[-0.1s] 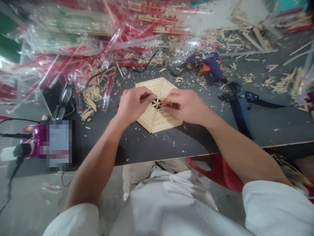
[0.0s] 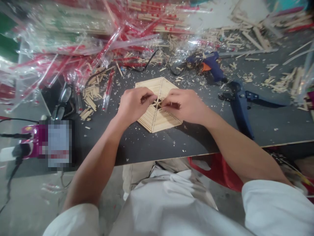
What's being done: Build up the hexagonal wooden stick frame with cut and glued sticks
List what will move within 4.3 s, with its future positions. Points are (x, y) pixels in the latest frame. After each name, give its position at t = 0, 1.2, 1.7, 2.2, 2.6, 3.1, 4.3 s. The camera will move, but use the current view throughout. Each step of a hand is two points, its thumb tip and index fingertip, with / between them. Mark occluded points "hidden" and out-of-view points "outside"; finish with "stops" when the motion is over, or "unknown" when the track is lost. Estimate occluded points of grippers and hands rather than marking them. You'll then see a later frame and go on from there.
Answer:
hexagonal wooden stick frame: (157, 104) (159, 104) (158, 104) (159, 105) (159, 105) (158, 110) (158, 112)
left hand: (153, 97)/(153, 100) (160, 108)/(158, 107) (160, 107)/(158, 108) (154, 97)/(154, 102) (153, 96)/(153, 100) (151, 94)/(150, 101) (156, 95)/(150, 104)
right hand: (163, 108)/(162, 111) (165, 107)/(168, 107) (166, 105)/(168, 106) (186, 79)/(190, 87) (185, 89)/(178, 91) (176, 91)/(178, 92) (161, 116)/(158, 117)

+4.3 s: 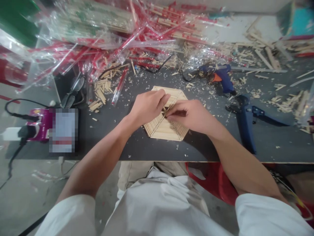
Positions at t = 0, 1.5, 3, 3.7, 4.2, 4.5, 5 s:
left hand: (166, 96)/(159, 105) (162, 115)/(170, 101) (167, 124)/(174, 105) (154, 78)/(151, 86) (142, 80)/(145, 81) (147, 82)/(147, 88) (152, 88)/(152, 91)
right hand: (168, 117)/(165, 118) (184, 88)/(181, 99) (190, 95)/(180, 97) (185, 91)/(181, 95) (184, 91)/(181, 92) (187, 92)/(185, 92) (188, 93)/(186, 94)

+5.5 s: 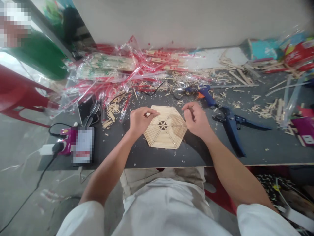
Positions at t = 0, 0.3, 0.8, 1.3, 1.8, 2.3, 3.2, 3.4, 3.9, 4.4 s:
left hand: (157, 112)/(155, 114) (153, 107)/(156, 112) (159, 84)/(163, 87) (142, 82)/(142, 85) (154, 106)/(151, 105) (162, 118)/(161, 119) (138, 83)/(140, 87) (122, 78)/(125, 76) (141, 102)/(142, 99) unknown
right hand: (181, 112)/(183, 111) (182, 111)/(181, 112) (182, 112)/(183, 114) (187, 112)/(179, 113) (167, 127)/(167, 120) (189, 104)/(190, 110) (186, 108)/(187, 111) (182, 112)/(184, 115) (172, 114)/(168, 113) (190, 71)/(186, 73)

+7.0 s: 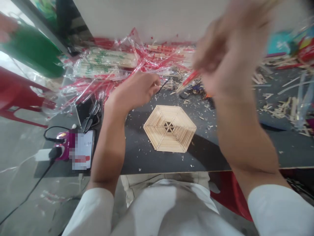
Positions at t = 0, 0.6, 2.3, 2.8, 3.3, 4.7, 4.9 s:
wooden chopstick: hidden (169, 79) (156, 66) (164, 77) (158, 94) hidden (186, 83)
wooden chopstick: hidden (170, 79) (157, 68) (164, 78) (158, 96) hidden (186, 84)
clear and red plastic chopstick wrapper: hidden (166, 85) (143, 80) (148, 84) hidden (91, 68) hidden
left hand: (156, 89)/(158, 91) (177, 65)/(172, 69) (153, 76)/(158, 79) (162, 81)/(163, 86) (160, 96)/(159, 100) (108, 69)/(104, 57) (109, 70)/(106, 53)

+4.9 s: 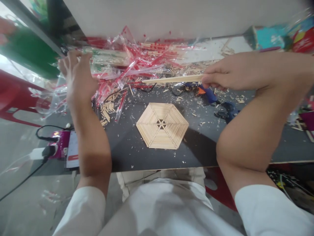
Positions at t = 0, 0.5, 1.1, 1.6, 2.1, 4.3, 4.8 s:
wooden chopstick: (177, 80) (176, 82) (168, 92) (168, 81) (155, 78) (159, 101) (166, 105)
wooden chopstick: (177, 81) (176, 83) (169, 93) (168, 84) (149, 75) hidden (140, 100)
left hand: (99, 69)/(96, 53) (101, 91)/(97, 83) (143, 79)/(151, 82) (163, 88)/(169, 82) (157, 81)/(152, 88) (154, 106)/(153, 112) (151, 114)/(151, 115)
right hand: (203, 82)/(208, 89) (194, 78)/(202, 82) (176, 86)/(183, 88) (179, 75)/(191, 79) (166, 71)/(171, 73) unknown

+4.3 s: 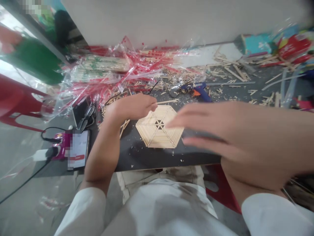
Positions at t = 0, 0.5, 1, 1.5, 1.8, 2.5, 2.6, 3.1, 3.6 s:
dark blue cutting shears: (214, 110) (214, 110) (214, 110) (238, 128) (235, 130) (216, 144) (192, 144) (147, 132) (156, 126)
wooden chopstick: (157, 103) (164, 107) (170, 104) (153, 82) (151, 87) (139, 98) (141, 101) (139, 98) (144, 96)
left hand: (153, 107)/(151, 113) (150, 115)/(150, 116) (146, 113)/(148, 114) (147, 108)/(151, 111) (145, 111)/(147, 111) (141, 121)/(142, 123) (141, 122)/(143, 122) (141, 118)/(142, 120) (142, 120)/(145, 121)

